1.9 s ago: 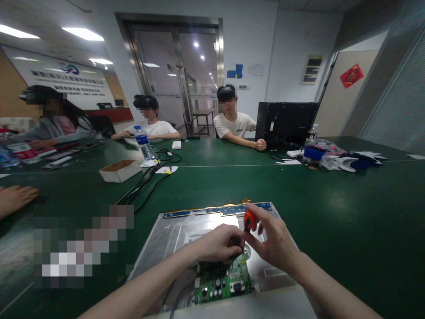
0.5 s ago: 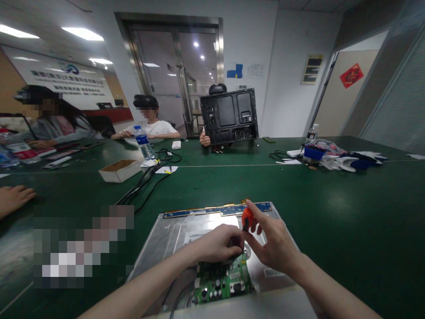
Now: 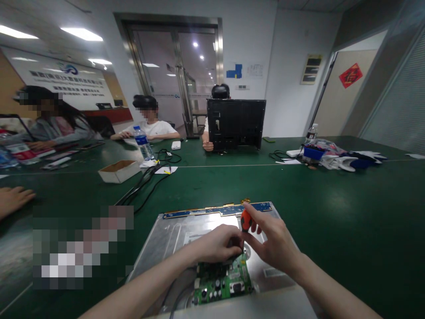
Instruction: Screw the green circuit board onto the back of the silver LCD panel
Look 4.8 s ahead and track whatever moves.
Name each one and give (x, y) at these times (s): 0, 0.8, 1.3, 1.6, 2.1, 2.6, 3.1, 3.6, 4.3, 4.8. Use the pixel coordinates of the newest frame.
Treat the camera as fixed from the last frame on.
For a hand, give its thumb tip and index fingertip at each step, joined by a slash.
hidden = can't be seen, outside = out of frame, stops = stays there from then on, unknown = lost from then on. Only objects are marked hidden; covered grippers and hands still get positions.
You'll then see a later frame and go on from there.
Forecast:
right hand: (246, 231)/(243, 204) (250, 230)/(247, 205) (249, 228)/(247, 201) (247, 228)/(247, 204) (249, 229)/(249, 204) (248, 230)/(246, 204) (246, 228)/(246, 203) (251, 231)/(249, 203) (249, 230)/(251, 198) (250, 230)/(251, 199)

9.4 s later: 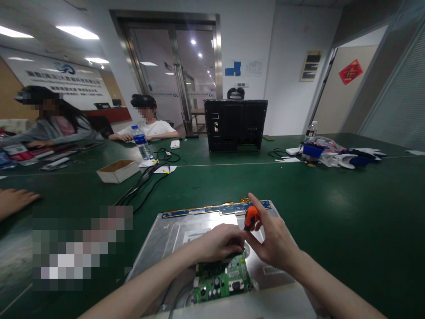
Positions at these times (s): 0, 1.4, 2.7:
orange and black screwdriver: (250, 224) (253, 221) (262, 222)
left hand: (239, 253)/(244, 252) (229, 222)/(228, 224) (235, 301)/(247, 304)
right hand: (247, 228)/(250, 195) (251, 224)/(256, 193) (258, 225)/(265, 193)

